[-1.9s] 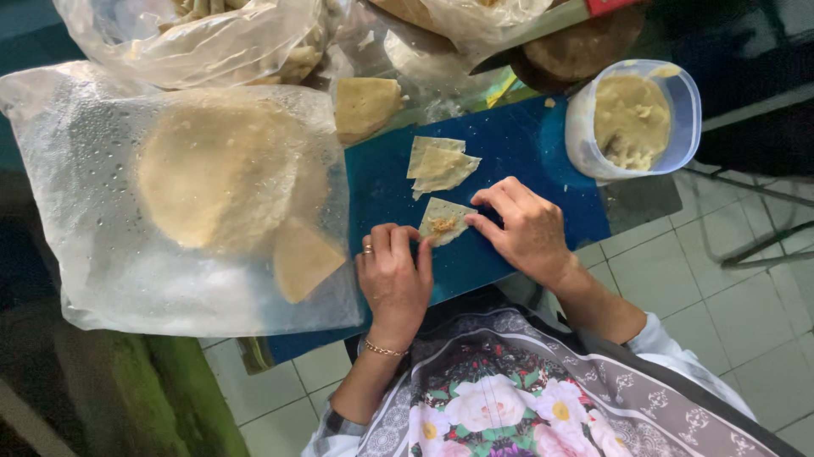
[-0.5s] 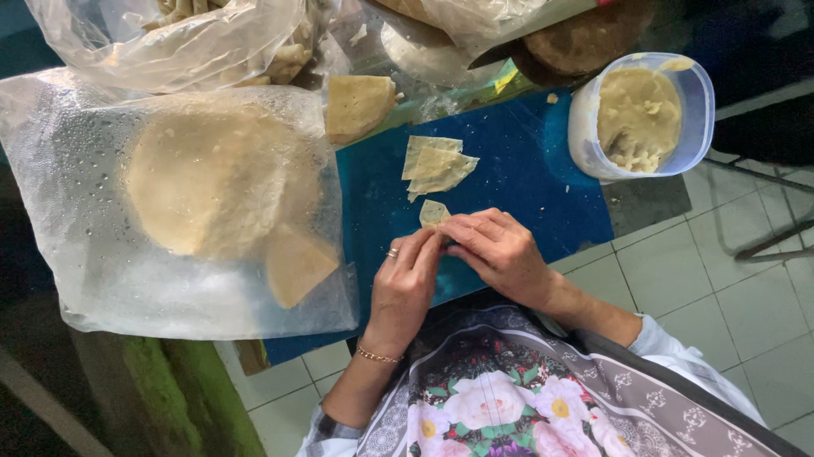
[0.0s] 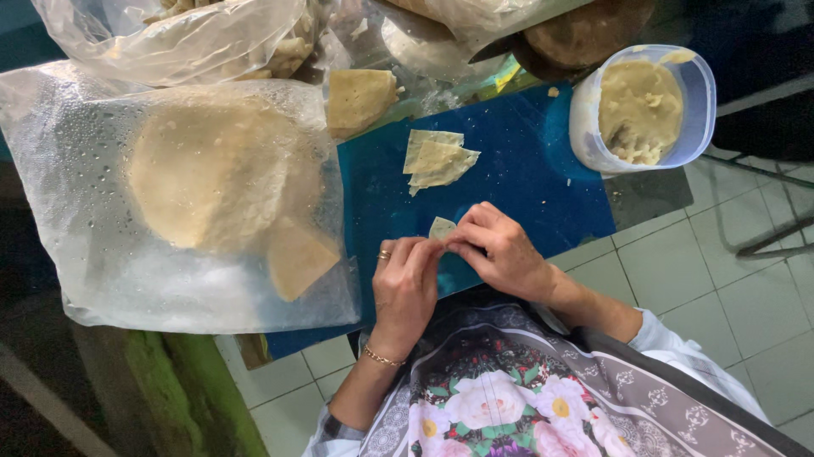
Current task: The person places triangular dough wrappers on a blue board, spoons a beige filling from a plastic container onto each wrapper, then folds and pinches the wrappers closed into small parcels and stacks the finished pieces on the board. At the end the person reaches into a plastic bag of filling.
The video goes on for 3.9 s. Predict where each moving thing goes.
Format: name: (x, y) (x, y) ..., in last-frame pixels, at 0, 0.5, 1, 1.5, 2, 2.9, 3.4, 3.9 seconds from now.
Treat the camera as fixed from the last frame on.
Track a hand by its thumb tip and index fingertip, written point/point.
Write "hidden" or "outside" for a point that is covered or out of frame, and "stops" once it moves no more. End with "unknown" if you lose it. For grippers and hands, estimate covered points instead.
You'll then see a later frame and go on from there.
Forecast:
left hand: (436, 250)/(436, 244) (435, 254)/(433, 245) (439, 245)/(434, 247) (438, 248)/(438, 240) (441, 231)/(436, 222) (439, 225)/(433, 232) (439, 224)/(433, 231) (439, 216)/(435, 212)
right hand: (453, 247)/(452, 241) (460, 255)/(450, 243) (453, 261)/(455, 244) (470, 260)/(452, 244) (455, 253)/(447, 209) unknown

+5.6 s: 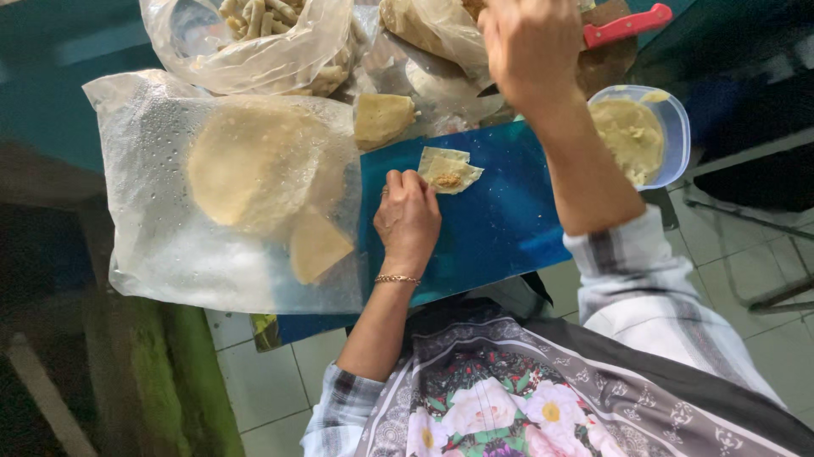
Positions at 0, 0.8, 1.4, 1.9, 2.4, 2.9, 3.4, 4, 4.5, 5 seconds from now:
triangular dough wrapper: (452, 176) (448, 181) (441, 178) (461, 235) (459, 238) (460, 245) (460, 244) (460, 241) (453, 217) hidden
left hand: (432, 188)/(421, 188) (436, 197)/(434, 191) (418, 187)/(423, 175) (420, 186)/(420, 174) (455, 256)/(454, 249) (456, 267)/(452, 257) (453, 259)/(450, 257) (455, 261)/(451, 237) (435, 248)/(440, 228) (430, 226)/(427, 202)
right hand: (471, 11)/(478, 9) (458, 191)/(461, 173) (455, 191)/(450, 183) (478, 259)/(465, 246) (468, 251)/(473, 242) (469, 261)/(466, 253) (467, 267)/(468, 258) (487, 266)/(470, 247) (462, 231)/(458, 208) (363, 15)/outside

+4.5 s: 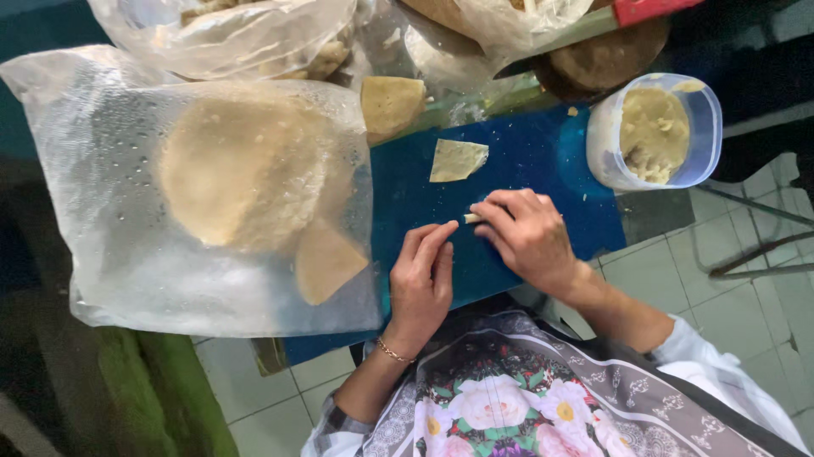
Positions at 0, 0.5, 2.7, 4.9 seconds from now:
triangular dough wrapper: (457, 160) (457, 160) (481, 218) (465, 233)
white plastic spoon: (529, 6) (529, 6) outside hidden
left hand: (447, 246)/(453, 226) (440, 221)/(437, 196) (463, 213)/(454, 210) (447, 249)/(433, 249)
right hand: (475, 227)/(472, 203) outside outside (531, 37)/(529, 48)

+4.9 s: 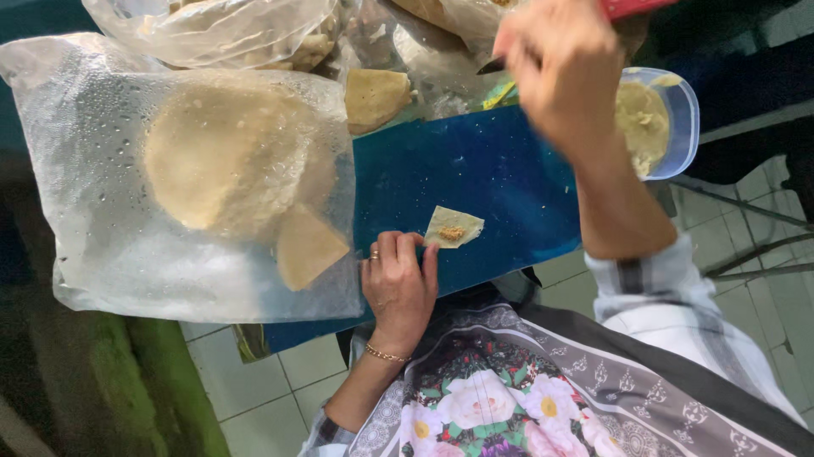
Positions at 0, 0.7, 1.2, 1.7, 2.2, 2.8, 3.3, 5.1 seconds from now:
left hand: (434, 245)/(420, 244) (437, 247)/(432, 240) (440, 253)/(441, 241) (432, 234)/(432, 230) (431, 237)/(432, 233) (439, 241)/(437, 234) (431, 249)/(432, 244) (420, 232)/(426, 218)
right hand: (509, 31)/(506, 41) (465, 233)/(471, 223) (457, 258)/(453, 234) (450, 248)/(445, 232) (446, 237)/(445, 230) (448, 238)/(451, 231) (450, 247)/(442, 236) outside

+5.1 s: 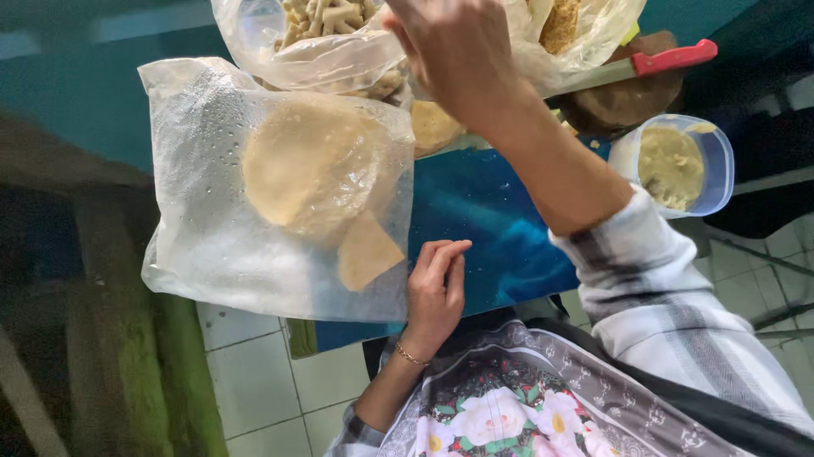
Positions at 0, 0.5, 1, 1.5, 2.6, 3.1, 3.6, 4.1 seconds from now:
thin stack of triangular dough wrappers: hidden (423, 110) (461, 82) (481, 230) (462, 265) (460, 258) (468, 262) (470, 274)
left hand: (460, 255)/(468, 243) (462, 247)/(469, 234) (446, 126)/(436, 104) (483, 260)/(473, 232) (458, 279)/(452, 272) (448, 271)/(456, 266) (466, 281)/(461, 275) (474, 284)/(471, 275)
right hand: (402, 29)/(401, 23) (432, 104)/(435, 98) (478, 89)/(476, 84) (496, 248)/(495, 237) (491, 213)/(480, 186) (477, 278)/(479, 263) (478, 284)/(481, 271) (486, 279)/(482, 271)

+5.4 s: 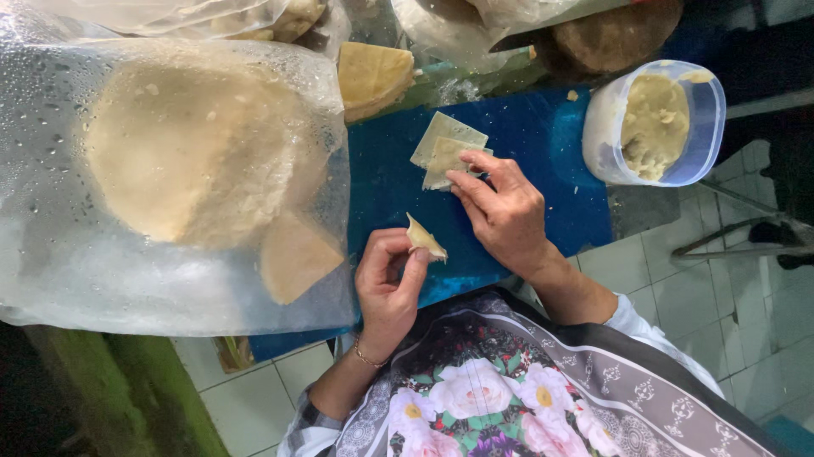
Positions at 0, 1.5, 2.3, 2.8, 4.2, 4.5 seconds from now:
thin stack of triangular dough wrappers: (425, 240) (414, 251) (458, 253) (447, 213) (461, 205) (461, 205)
left hand: (424, 253)/(419, 247) (402, 262)/(391, 258) (445, 262)/(434, 259) (445, 235)/(425, 236) (442, 238)/(446, 220) (442, 241)/(447, 222)
right hand: (454, 193)/(453, 175) (471, 210)/(460, 194) (474, 248)/(470, 237) (460, 204)/(470, 192) (501, 194)/(473, 177) (491, 173)/(441, 159)

